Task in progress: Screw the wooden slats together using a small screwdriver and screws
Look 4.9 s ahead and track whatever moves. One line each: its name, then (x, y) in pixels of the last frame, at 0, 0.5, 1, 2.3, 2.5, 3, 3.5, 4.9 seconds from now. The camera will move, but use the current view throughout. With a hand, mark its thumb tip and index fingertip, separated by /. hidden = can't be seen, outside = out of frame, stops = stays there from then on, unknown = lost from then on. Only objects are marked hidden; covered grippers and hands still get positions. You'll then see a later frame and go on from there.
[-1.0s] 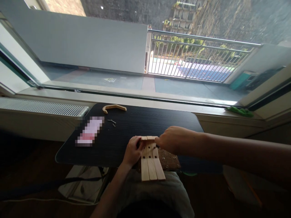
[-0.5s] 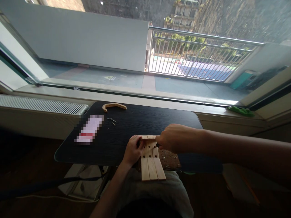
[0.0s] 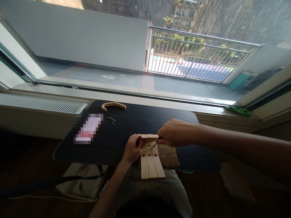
right hand: (158, 143)/(164, 141) (154, 138)/(163, 139) (164, 139)/(162, 134) (159, 143)/(165, 140) (157, 142)/(164, 140) (152, 140)/(162, 140) (147, 138)/(159, 138) (155, 141)/(156, 140)

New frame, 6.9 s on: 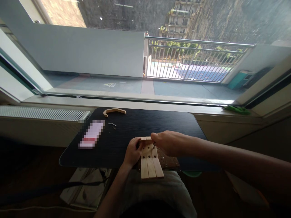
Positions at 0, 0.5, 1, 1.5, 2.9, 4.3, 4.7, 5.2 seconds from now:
small black-handled screwdriver: (155, 145) (154, 145) (165, 137) (164, 134) (164, 136) stops
small metal screw: (110, 124) (110, 124) (110, 124) (110, 124) hidden (147, 143) (153, 147) (155, 151)
left hand: (143, 141)/(144, 142) (143, 141)/(144, 142) (144, 141)/(145, 143) (123, 138)/(124, 137) (111, 124)/(112, 125) (146, 145)/(148, 145) (150, 149)/(152, 150) (155, 151)/(156, 153)
right hand: (159, 146)/(155, 145) (156, 145)/(154, 142) (169, 139)/(163, 137) (167, 143)/(161, 138) (169, 144)/(163, 140) stops

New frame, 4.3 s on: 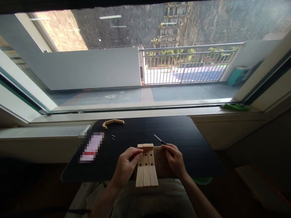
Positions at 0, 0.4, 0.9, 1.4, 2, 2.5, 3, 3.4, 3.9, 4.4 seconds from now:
small metal screw: (142, 151) (149, 155) (151, 159) (152, 160) hidden hidden hidden hidden hidden hidden
left hand: (141, 154)/(143, 153) (147, 158)/(149, 158) (151, 159)/(153, 161) (152, 159)/(152, 163) (153, 162)/(154, 165) (154, 164)/(154, 167) (153, 166)/(153, 168) (153, 164)/(152, 166) (154, 166)/(154, 167) (155, 166)/(155, 167)
right hand: (167, 150)/(162, 146) (167, 150)/(162, 146) (167, 150)/(162, 147) (167, 150)/(162, 147) (168, 150)/(162, 146) (167, 149)/(162, 146) (168, 150)/(162, 147) (168, 150)/(162, 147) (168, 149)/(162, 146) (172, 145)/(172, 142)

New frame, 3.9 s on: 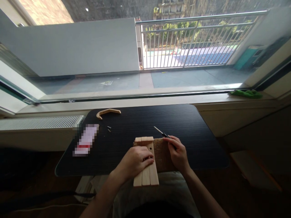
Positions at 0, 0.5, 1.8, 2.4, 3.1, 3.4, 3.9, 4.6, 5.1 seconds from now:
small black-handled screwdriver: (164, 134) (169, 132) (156, 151) (151, 151) (149, 152) (149, 152) (147, 151) stops
left hand: (154, 160)/(154, 161) (154, 161)/(154, 162) (154, 160)/(151, 163) (142, 156)/(143, 157) (139, 145)/(139, 142) stops
right hand: (169, 142)/(163, 139) (175, 139)/(174, 135) (157, 140)/(153, 148) (150, 140)/(152, 155) (147, 144)/(151, 157) (146, 143)/(150, 156) (144, 146)/(149, 159) (145, 144)/(150, 158) (143, 146)/(149, 160)

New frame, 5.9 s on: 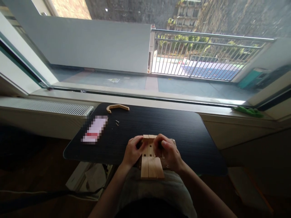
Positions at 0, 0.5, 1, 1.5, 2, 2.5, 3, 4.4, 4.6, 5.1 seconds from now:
left hand: (146, 142)/(146, 139) (140, 142)/(141, 140) (158, 151)/(159, 151) (161, 150)/(162, 151) (160, 149)/(161, 149) (158, 150)/(159, 152) stops
right hand: (161, 141)/(157, 150) (159, 143)/(153, 146) (159, 146)/(152, 139) (158, 146)/(152, 139) (165, 145)/(155, 136) (164, 147)/(153, 138) (165, 148)/(155, 138) (159, 148)/(152, 139) (162, 148)/(153, 135) (165, 145)/(154, 137)

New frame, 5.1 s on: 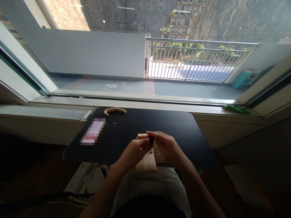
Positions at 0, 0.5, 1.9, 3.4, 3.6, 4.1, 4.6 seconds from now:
small black-handled screwdriver: (151, 140) (151, 141) (158, 141) (151, 140) (150, 139) (150, 141) (154, 140)
left hand: (151, 146)/(152, 149) (152, 145)/(152, 151) (144, 146)/(142, 137) (143, 145)/(142, 138) (143, 145)/(142, 138) (142, 145)/(144, 144) (156, 148)/(154, 146)
right hand: (155, 139)/(145, 133) (154, 140)/(146, 134) (160, 132)/(155, 142) (152, 136)/(148, 145) (152, 136)/(148, 145) (152, 139)/(147, 146) (155, 142)/(151, 142)

